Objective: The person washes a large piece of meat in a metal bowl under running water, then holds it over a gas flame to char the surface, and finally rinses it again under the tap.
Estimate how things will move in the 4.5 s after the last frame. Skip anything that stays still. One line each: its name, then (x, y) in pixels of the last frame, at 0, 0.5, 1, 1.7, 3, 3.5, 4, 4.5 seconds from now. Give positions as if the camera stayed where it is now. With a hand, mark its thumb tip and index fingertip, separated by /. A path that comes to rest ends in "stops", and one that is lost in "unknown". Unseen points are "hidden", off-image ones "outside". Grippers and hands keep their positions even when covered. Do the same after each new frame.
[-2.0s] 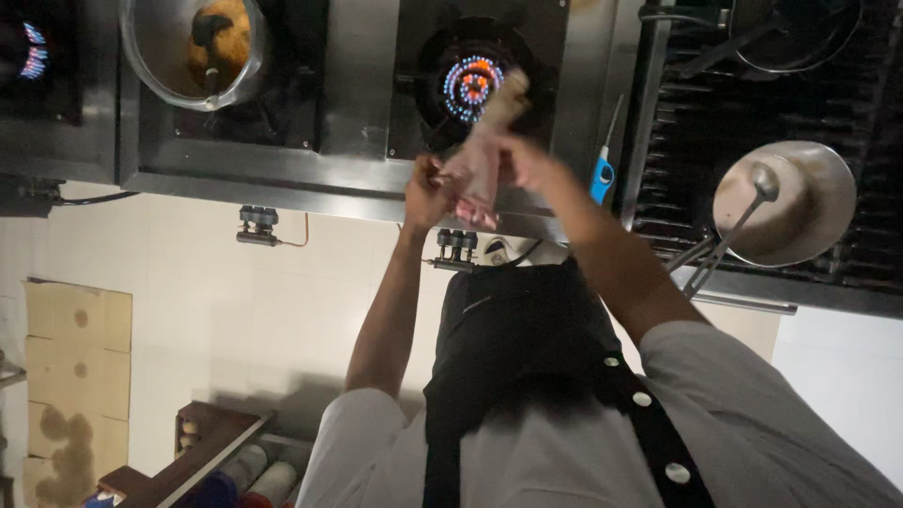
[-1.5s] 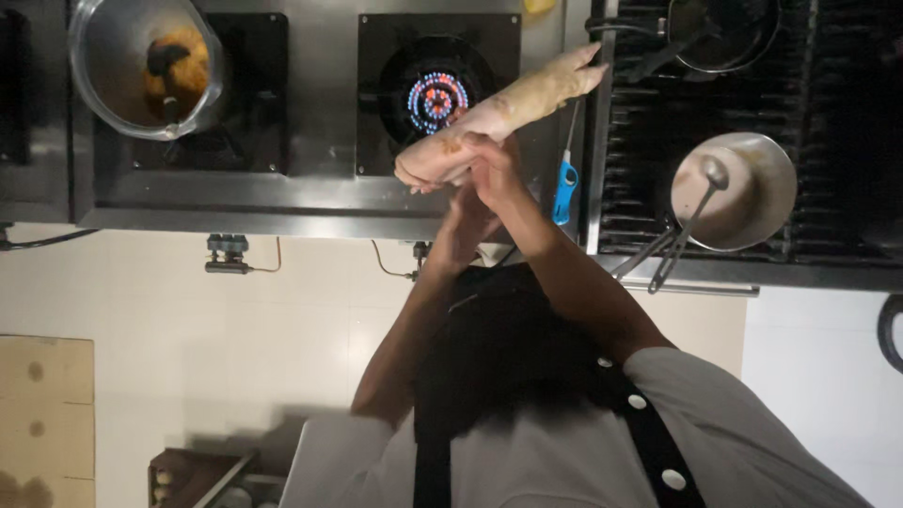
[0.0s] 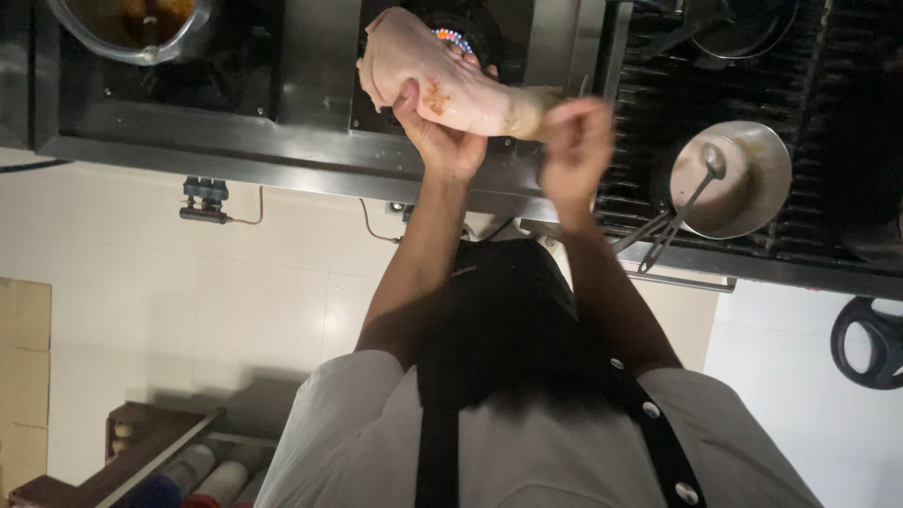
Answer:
raw pig leg: (460, 93) (453, 101) (428, 111) (413, 122) (412, 139) (448, 109) (502, 79) (469, 69)
left hand: (404, 86)/(444, 47) (401, 91)/(436, 58) (348, 109)/(399, 67) (343, 132)/(398, 48) (344, 144)/(402, 60) (391, 81)/(425, 64) (472, 120)/(463, 104) (462, 149)/(466, 145)
right hand: (560, 108)/(563, 110) (500, 128)/(503, 117) (582, 117)/(586, 123) (507, 132)/(510, 136) (596, 106)/(594, 113) (484, 187)/(509, 122) (497, 134)/(506, 146) (469, 109)/(462, 114)

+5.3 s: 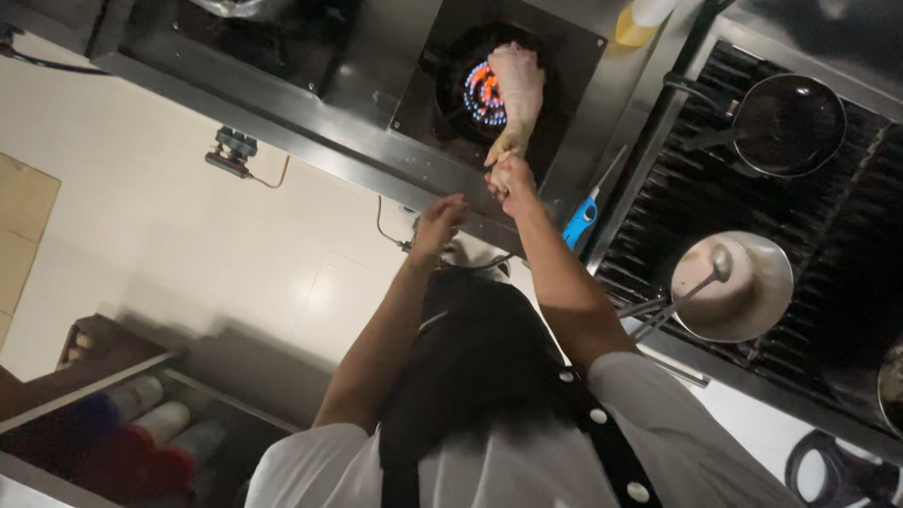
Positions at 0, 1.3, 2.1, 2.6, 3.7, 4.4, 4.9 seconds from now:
raw pig leg: (519, 107) (497, 98) (494, 101) (498, 98) (492, 93) stops
left hand: (457, 203)/(461, 196) (455, 139)/(469, 149) (452, 140)/(470, 150) (451, 139)/(468, 144) (451, 132)/(460, 139) stops
right hand: (500, 153)/(494, 159) (471, 134)/(453, 139) stops

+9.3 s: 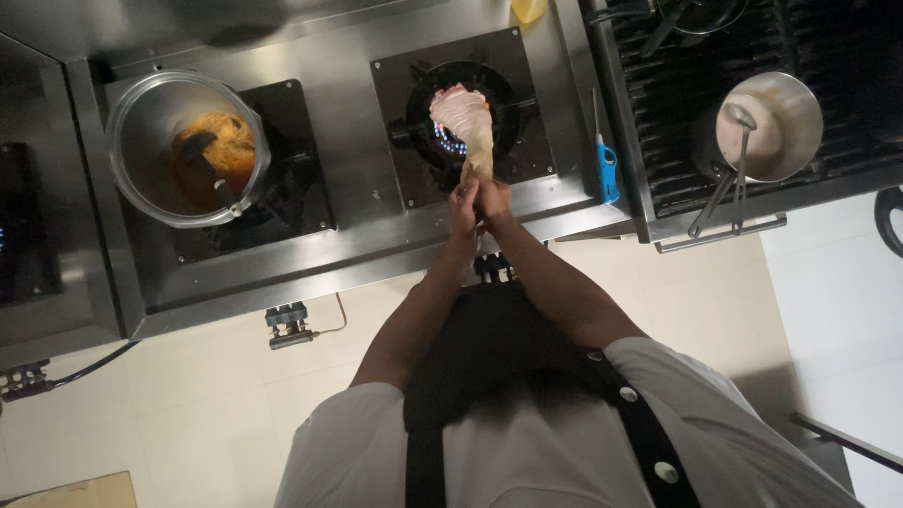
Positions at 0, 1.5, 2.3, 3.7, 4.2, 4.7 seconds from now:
raw pig leg: (471, 127) (471, 127) (464, 136) (455, 99) (460, 107) (462, 110)
left hand: (472, 180)/(476, 181) (472, 179)/(473, 180) (497, 130)/(502, 142) (476, 131)/(485, 130) (487, 140)/(491, 143) (401, 240)/(406, 237)
right hand: (477, 170)/(470, 180) (477, 168)/(470, 178) (491, 163)/(512, 155) (470, 163)/(476, 149) (481, 152)/(492, 147) (490, 171)/(503, 154)

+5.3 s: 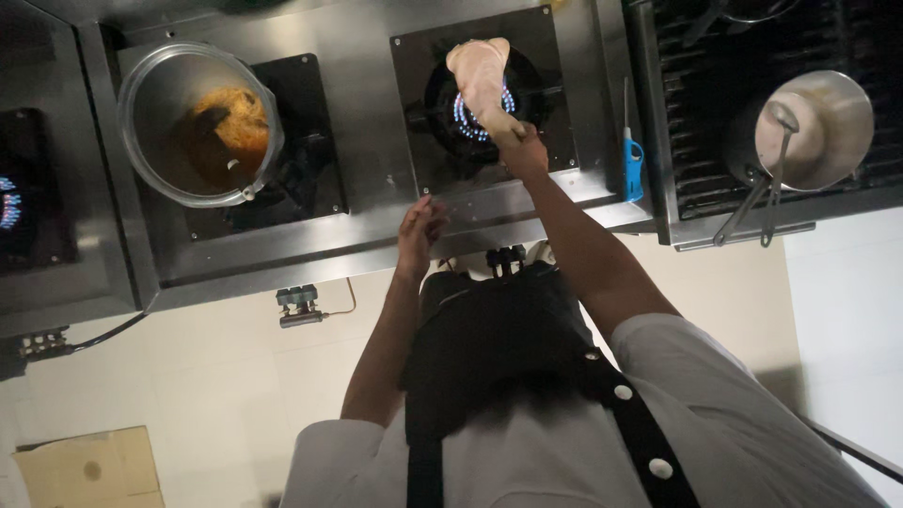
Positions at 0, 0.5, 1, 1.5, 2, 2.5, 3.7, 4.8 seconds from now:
raw pig leg: (483, 90) (480, 91) (479, 94) (477, 89) (466, 107) (469, 107) (481, 112) (478, 106)
left hand: (425, 209)/(429, 196) (478, 146)/(482, 152) (502, 123)/(506, 137) (508, 131)/(508, 135) (500, 148)/(499, 152) (499, 152)/(498, 155) (508, 157)/(503, 162) (507, 150)/(504, 153)
right hand: (499, 150)/(524, 123) (485, 145)/(508, 130) (487, 150)/(504, 130) (490, 164)/(497, 142) (481, 177)/(494, 153) (488, 178)/(501, 157) (497, 188)/(515, 161) (500, 188)/(514, 157)

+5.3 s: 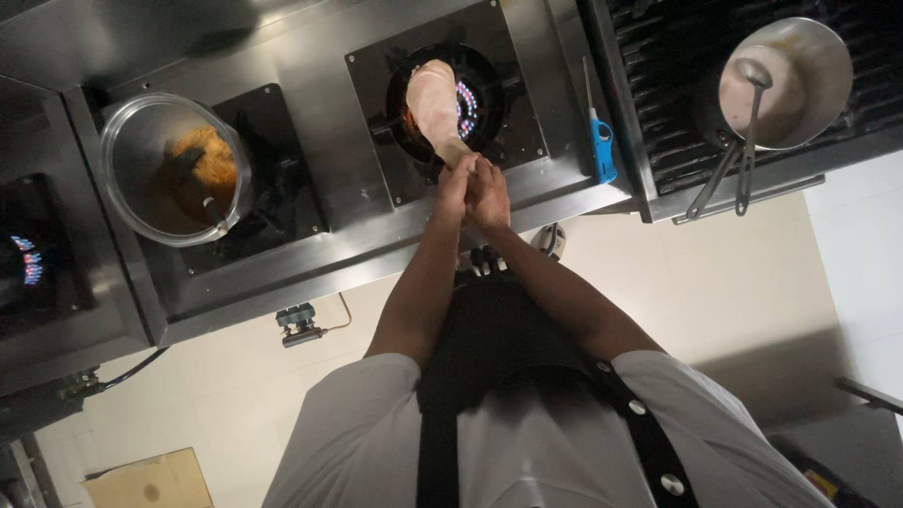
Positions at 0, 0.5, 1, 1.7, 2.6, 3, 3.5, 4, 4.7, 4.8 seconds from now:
raw pig leg: (437, 111) (437, 109) (437, 110) (437, 108) (436, 108) (435, 109) (442, 114) (454, 117) stops
left hand: (472, 153)/(472, 156) (471, 149)/(473, 153) (469, 150)/(474, 158) (468, 146)/(473, 151) (472, 146)/(477, 153) (469, 146)/(474, 151) (458, 142)/(472, 151) (492, 145)/(469, 137) (456, 172)/(450, 155) (451, 175)/(443, 155)
right hand: (465, 191)/(478, 155) (468, 185)/(477, 153) (468, 188)/(477, 152) (469, 182)/(479, 149) (467, 180)/(468, 156) (464, 176)/(472, 152) (474, 150)/(473, 141) (487, 160)/(473, 164) (458, 150)/(440, 160) (454, 154)/(435, 162)

